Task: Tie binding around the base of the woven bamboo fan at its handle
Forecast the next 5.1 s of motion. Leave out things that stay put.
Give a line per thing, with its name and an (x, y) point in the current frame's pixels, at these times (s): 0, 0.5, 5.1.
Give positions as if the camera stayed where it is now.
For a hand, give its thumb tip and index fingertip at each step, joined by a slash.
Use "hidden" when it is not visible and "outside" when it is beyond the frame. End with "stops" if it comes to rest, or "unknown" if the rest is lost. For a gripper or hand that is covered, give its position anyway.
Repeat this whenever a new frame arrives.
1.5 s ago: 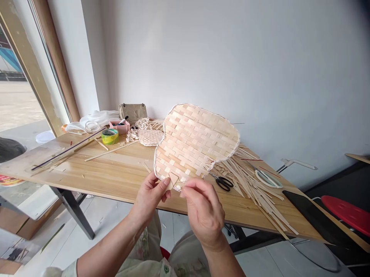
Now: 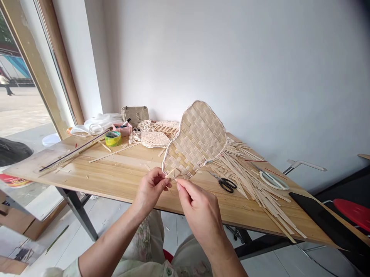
woven bamboo fan: (195, 141) (202, 137) (211, 151)
left hand: (174, 178)/(166, 180) (172, 179)/(166, 182) (175, 188)/(171, 187)

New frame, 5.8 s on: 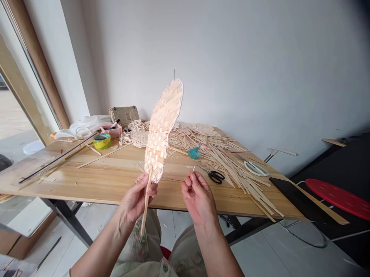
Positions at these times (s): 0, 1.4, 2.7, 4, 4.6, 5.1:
woven bamboo fan: (162, 132) (129, 140) (193, 145) (171, 137) (179, 137) (180, 139)
needle with red binding thread: (188, 175) (142, 184) hidden (182, 183) (164, 179) (169, 181)
left hand: (151, 178)/(149, 177) (145, 182)/(143, 187) (160, 186)/(162, 188) (157, 175)/(155, 178) (164, 180)/(161, 181) (167, 179)/(164, 181)
right hand: (190, 174)/(191, 176) (152, 187)/(143, 191) (174, 191)/(167, 195) (184, 184)/(184, 183) (169, 183)/(166, 186) (179, 182)/(174, 184)

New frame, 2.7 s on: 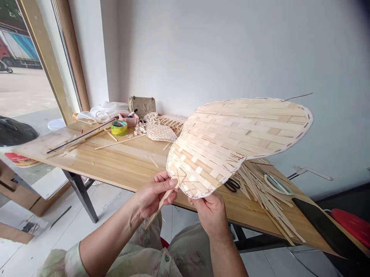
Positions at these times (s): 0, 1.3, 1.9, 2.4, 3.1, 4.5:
woven bamboo fan: (223, 145) (197, 133) (205, 133) (206, 136) (198, 130) (224, 130)
needle with red binding thread: hidden (198, 181) (181, 174) (188, 177) (201, 190) (185, 172)
left hand: (178, 180)/(179, 183) (176, 168)/(172, 171) (182, 175)/(177, 175) (185, 174)/(180, 176) (178, 167)/(174, 168) (177, 175)/(181, 171)
right hand: (189, 188)/(182, 190) (200, 183)/(200, 182) (186, 179)/(182, 181) (200, 180)/(195, 181) (210, 198)/(206, 193) (191, 178)/(181, 173)

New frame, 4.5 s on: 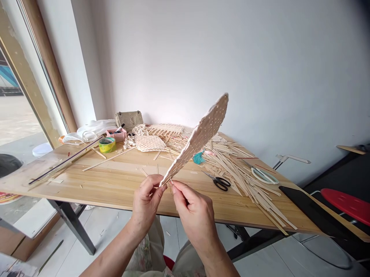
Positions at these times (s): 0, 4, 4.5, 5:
woven bamboo fan: (199, 137) (230, 170) (227, 168) (205, 156)
left hand: (165, 186)/(168, 181) (175, 201)/(172, 202) (176, 199)/(174, 203) (166, 192)/(169, 191)

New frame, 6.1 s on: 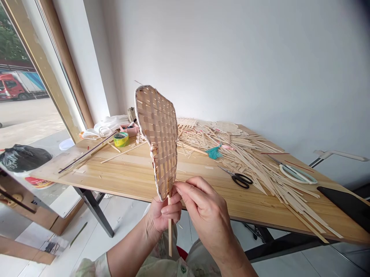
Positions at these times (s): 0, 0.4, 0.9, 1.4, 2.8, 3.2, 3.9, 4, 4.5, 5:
woven bamboo fan: (160, 141) (163, 140) (165, 141) (165, 142) (225, 154) (199, 143) (200, 144) (195, 145) (203, 143) (202, 144)
needle with red binding thread: (174, 184) (176, 183) (177, 184) (177, 184) hidden (223, 172) (187, 183) (189, 183) (190, 180) (195, 189)
left hand: (174, 189)/(169, 198) (171, 193)/(169, 198) (173, 193)/(171, 198) (175, 193)/(170, 199) (181, 190)/(184, 191) (176, 177)/(176, 178) (181, 178)/(178, 181) (180, 178)/(178, 180) (186, 181)/(182, 181) (181, 178)/(178, 180)
right hand: (185, 186)/(172, 189) (186, 187)/(174, 190) (187, 188)/(175, 188) (188, 188)/(175, 190) (194, 189)/(190, 187) (223, 180)/(224, 177) (195, 187)/(185, 189) (196, 187)/(189, 187) (198, 176)/(195, 177) (201, 191)/(198, 192)

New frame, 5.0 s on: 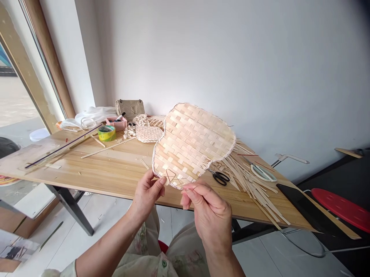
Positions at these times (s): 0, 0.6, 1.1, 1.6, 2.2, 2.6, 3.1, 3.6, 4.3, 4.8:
woven bamboo fan: (190, 143) (188, 142) (194, 145) (195, 143) (192, 135) (194, 135) (206, 141) (206, 143) (222, 175) (222, 173)
needle with red binding thread: (182, 187) (206, 183) (168, 184) (173, 182) (171, 178) (172, 178) (172, 181) (173, 181) hidden hidden
left hand: (168, 176)/(165, 178) (167, 177)/(166, 177) (173, 184)/(171, 176) (172, 183)/(165, 184) (169, 180)/(162, 181) (171, 181)/(164, 183) (166, 182)/(165, 184) (165, 182)/(166, 185) (164, 188)/(172, 184) (165, 187)/(172, 186)
right hand: (187, 189)/(184, 190) (200, 183)/(201, 186) (167, 197)/(157, 204) (178, 190)/(171, 189) (177, 184)/(169, 184) (176, 183)/(169, 183) (177, 186)/(170, 188) (176, 186)/(170, 189) (173, 188)/(170, 190) (172, 185)/(175, 182)

